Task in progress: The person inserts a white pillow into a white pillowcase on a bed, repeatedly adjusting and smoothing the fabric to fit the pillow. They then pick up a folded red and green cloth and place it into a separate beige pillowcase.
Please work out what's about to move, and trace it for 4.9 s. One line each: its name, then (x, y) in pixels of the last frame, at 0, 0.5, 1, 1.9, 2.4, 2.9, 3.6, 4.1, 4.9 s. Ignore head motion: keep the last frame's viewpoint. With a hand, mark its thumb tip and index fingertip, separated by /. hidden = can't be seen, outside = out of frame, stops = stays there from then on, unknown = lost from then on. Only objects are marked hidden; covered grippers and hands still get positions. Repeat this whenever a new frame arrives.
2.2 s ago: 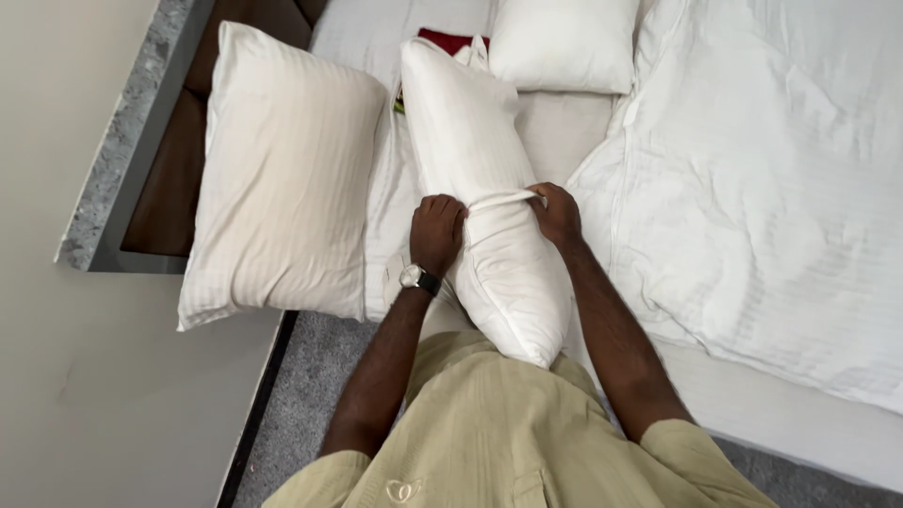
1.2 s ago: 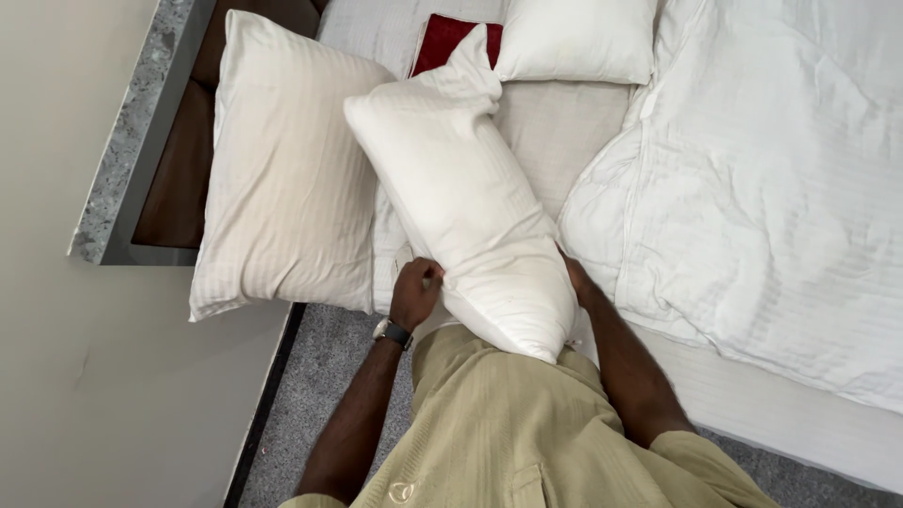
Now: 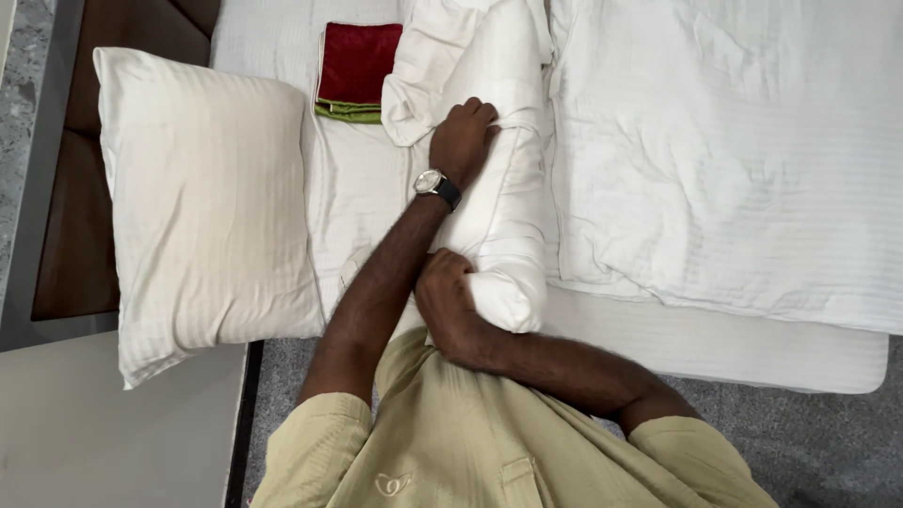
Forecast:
white pillow: (497, 190) (460, 199) (459, 193) (465, 216) (480, 214) (472, 216) (457, 226) (442, 252) (535, 160)
white striped pillowcase: (487, 71) (445, 77) (445, 71) (458, 104) (465, 109) (461, 131) (433, 147) (404, 195) (540, 89)
left hand: (496, 129)/(492, 119) (421, 130)/(413, 138) (435, 141)/(416, 140) (438, 165)/(431, 154) (477, 206)/(467, 192) (448, 246)/(434, 236) (491, 362)/(467, 375) (464, 364)/(442, 359) (498, 247)/(480, 206)
right hand: (446, 290)/(457, 274) (509, 146)/(513, 136) (480, 123)/(484, 120) (491, 209)/(495, 210) (530, 192)/(535, 182) (546, 268)/(540, 240) (556, 243)/(550, 235) (588, 169)/(579, 177) (514, 247)/(521, 222)

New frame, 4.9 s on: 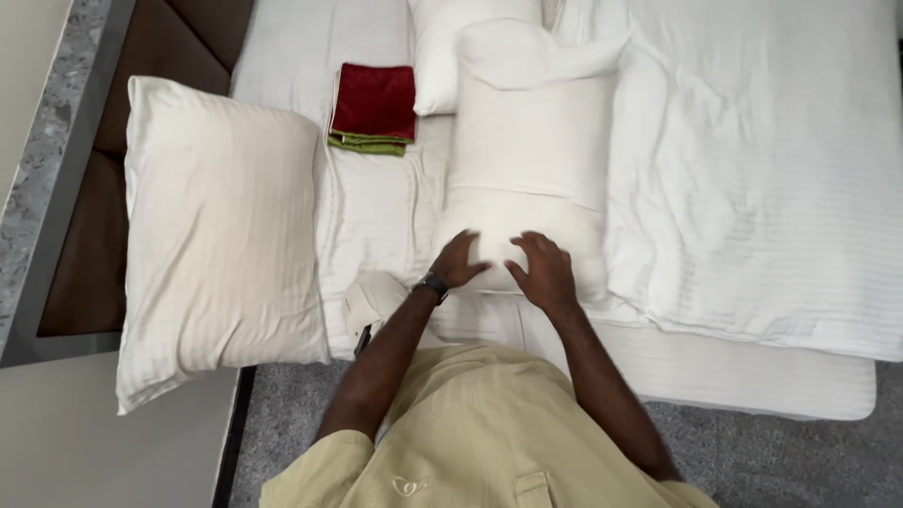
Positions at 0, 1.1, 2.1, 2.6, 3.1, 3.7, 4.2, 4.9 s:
white pillow: (528, 183) (517, 187) (499, 200) (540, 237) (513, 228) (512, 230) (509, 231) (503, 236)
white striped pillowcase: (532, 120) (527, 135) (503, 144) (548, 174) (523, 176) (525, 188) (510, 200) (506, 198)
left hand: (493, 266)/(477, 228) (460, 283)/(449, 274) (482, 311)/(493, 255) (481, 286)/(488, 254) (464, 288)/(461, 256) (476, 288)/(474, 288) (469, 321)/(459, 319) (463, 305)/(460, 303)
right hand: (508, 263)/(515, 240) (567, 270)/(586, 268) (504, 245)/(509, 260) (449, 297)/(469, 299) (555, 296)/(567, 264) (544, 285)/(546, 285) (560, 320)/(570, 312) (561, 317)/(550, 335)

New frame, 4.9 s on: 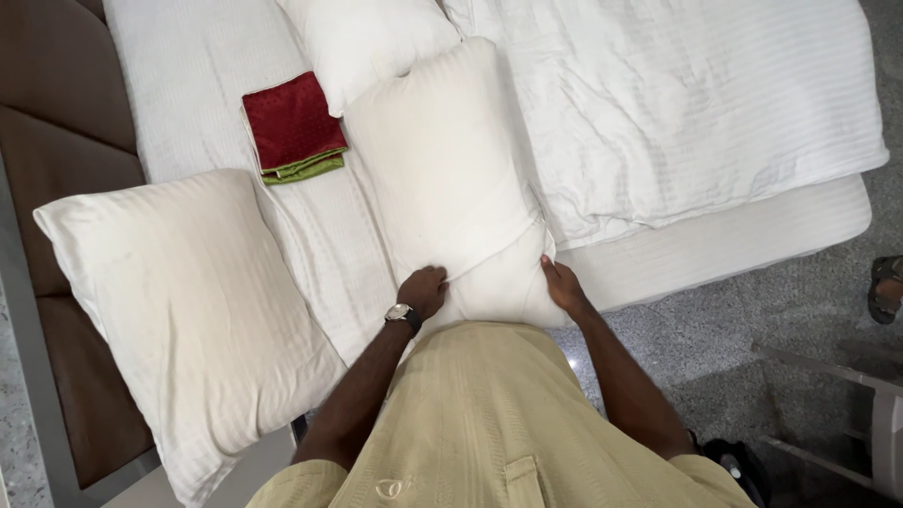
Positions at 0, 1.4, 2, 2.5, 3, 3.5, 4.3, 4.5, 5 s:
white pillow: (459, 200) (444, 203) (427, 197) (417, 204) (394, 231) (437, 203) (457, 210) (446, 202) (396, 177)
white striped pillowcase: (446, 162) (420, 116) (413, 163) (396, 162) (370, 188) (425, 170) (447, 183) (436, 171) (382, 136)
left hand: (447, 284)/(443, 282) (429, 215)/(427, 191) (452, 307)/(450, 291) (436, 272)/(427, 274) (392, 317)/(383, 326) (434, 299)/(438, 282) (486, 326)/(468, 302) (467, 320)/(440, 292) (462, 315)/(395, 248)
right hand: (544, 257)/(542, 275) (468, 209)/(462, 189) (506, 276)/(499, 273) (504, 251)/(500, 240) (459, 237)/(462, 244) (488, 305)/(469, 294) (550, 271)/(552, 253) (519, 272)/(528, 233) (438, 225)/(435, 185)

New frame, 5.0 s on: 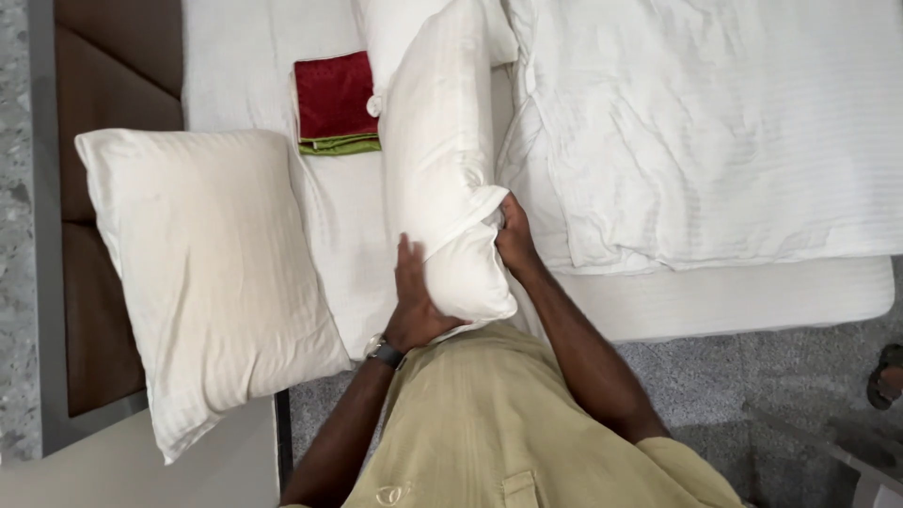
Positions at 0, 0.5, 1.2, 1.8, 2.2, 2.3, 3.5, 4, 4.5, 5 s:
white pillow: (444, 176) (439, 167) (499, 137) (515, 135) (511, 141) (512, 146) (484, 166) (419, 222) (422, 215) (415, 220)
white striped pillowcase: (440, 134) (435, 127) (502, 113) (517, 110) (512, 128) (514, 133) (480, 124) (408, 177) (413, 175) (407, 180)
left hand: (480, 324)/(429, 245) (462, 267)/(406, 220) (456, 273)/(449, 271) (481, 213)/(482, 204) (475, 251)/(474, 251) (474, 261)/(472, 258) (441, 251)/(428, 245) (374, 300)/(370, 290) (444, 300)/(431, 258) (444, 289)/(425, 243)
right hand: (474, 231)/(480, 192) (468, 270)/(454, 278) (520, 244)/(527, 207) (560, 214)/(555, 211) (552, 248)/(551, 248) (548, 255)/(549, 255) (466, 325)/(461, 299) (477, 266)/(464, 227) (481, 246)/(476, 229) (472, 275)/(452, 246)

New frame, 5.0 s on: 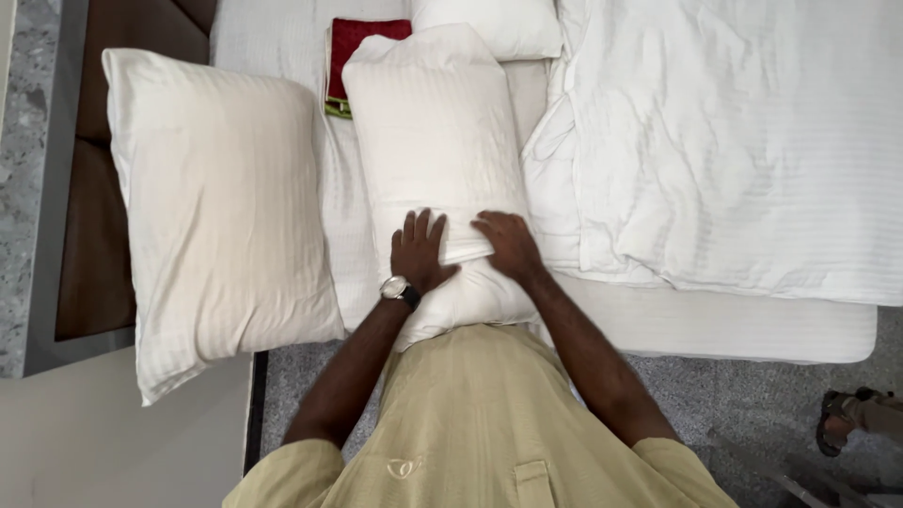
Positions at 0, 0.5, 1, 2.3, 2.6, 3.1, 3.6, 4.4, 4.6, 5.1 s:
white pillow: (437, 195) (441, 193) (454, 185) (549, 150) (530, 160) (464, 168) (464, 191) (462, 185) (450, 190) (443, 184)
white striped pillowcase: (435, 152) (433, 146) (453, 159) (566, 116) (537, 124) (469, 141) (469, 166) (464, 174) (452, 182) (443, 174)
left hand: (458, 268)/(445, 219) (423, 245)/(423, 229) (429, 277)/(431, 259) (483, 267)/(472, 197) (484, 276)/(483, 249) (432, 272)/(436, 252) (418, 263)/(427, 244) (398, 295)/(404, 293) (396, 308)/(402, 302) (402, 317)/(397, 310)
right hand: (486, 259)/(470, 226) (510, 249)/(503, 228) (529, 277)/(520, 265) (473, 270)/(479, 270) (517, 260)/(507, 240) (525, 259)/(525, 235) (507, 292)/(511, 254) (500, 322)/(500, 317) (499, 325)/(498, 320) (493, 311)/(492, 310)

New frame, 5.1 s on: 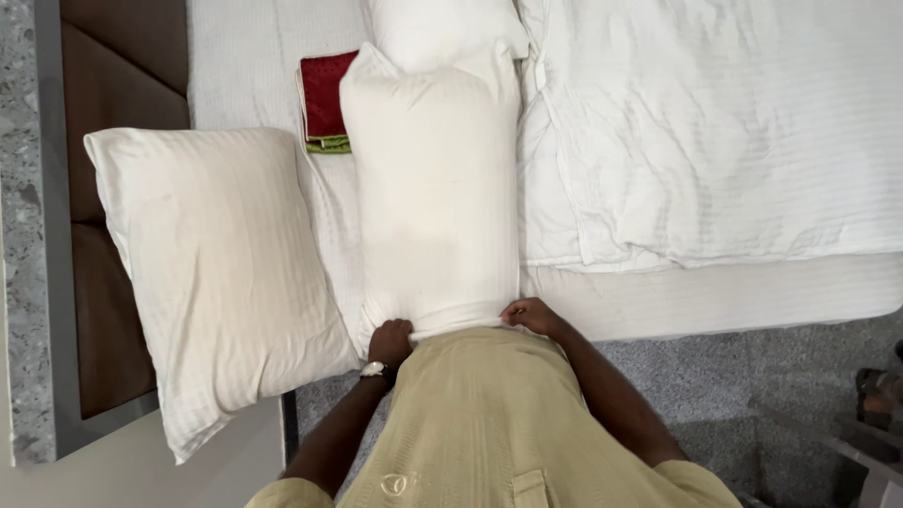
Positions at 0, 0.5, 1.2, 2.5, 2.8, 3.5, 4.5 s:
white pillow: (437, 205) (438, 214) (463, 192) (514, 173) (511, 199) (496, 199) (507, 149)
white striped pillowcase: (436, 195) (437, 204) (454, 152) (516, 145) (511, 188) (495, 189) (503, 122)
left hand: (416, 341)/(410, 334) (434, 342)/(407, 325) (493, 312)/(461, 253) (472, 264)/(469, 263) (476, 305)/(466, 307) (455, 339)/(446, 337) (534, 290)/(481, 221)
right hand: (505, 322)/(504, 321) (506, 279)/(507, 292) (479, 278)/(476, 287) (524, 274)/(531, 274) (522, 325)/(523, 321) (575, 292)/(576, 285) (541, 301)/(540, 258)

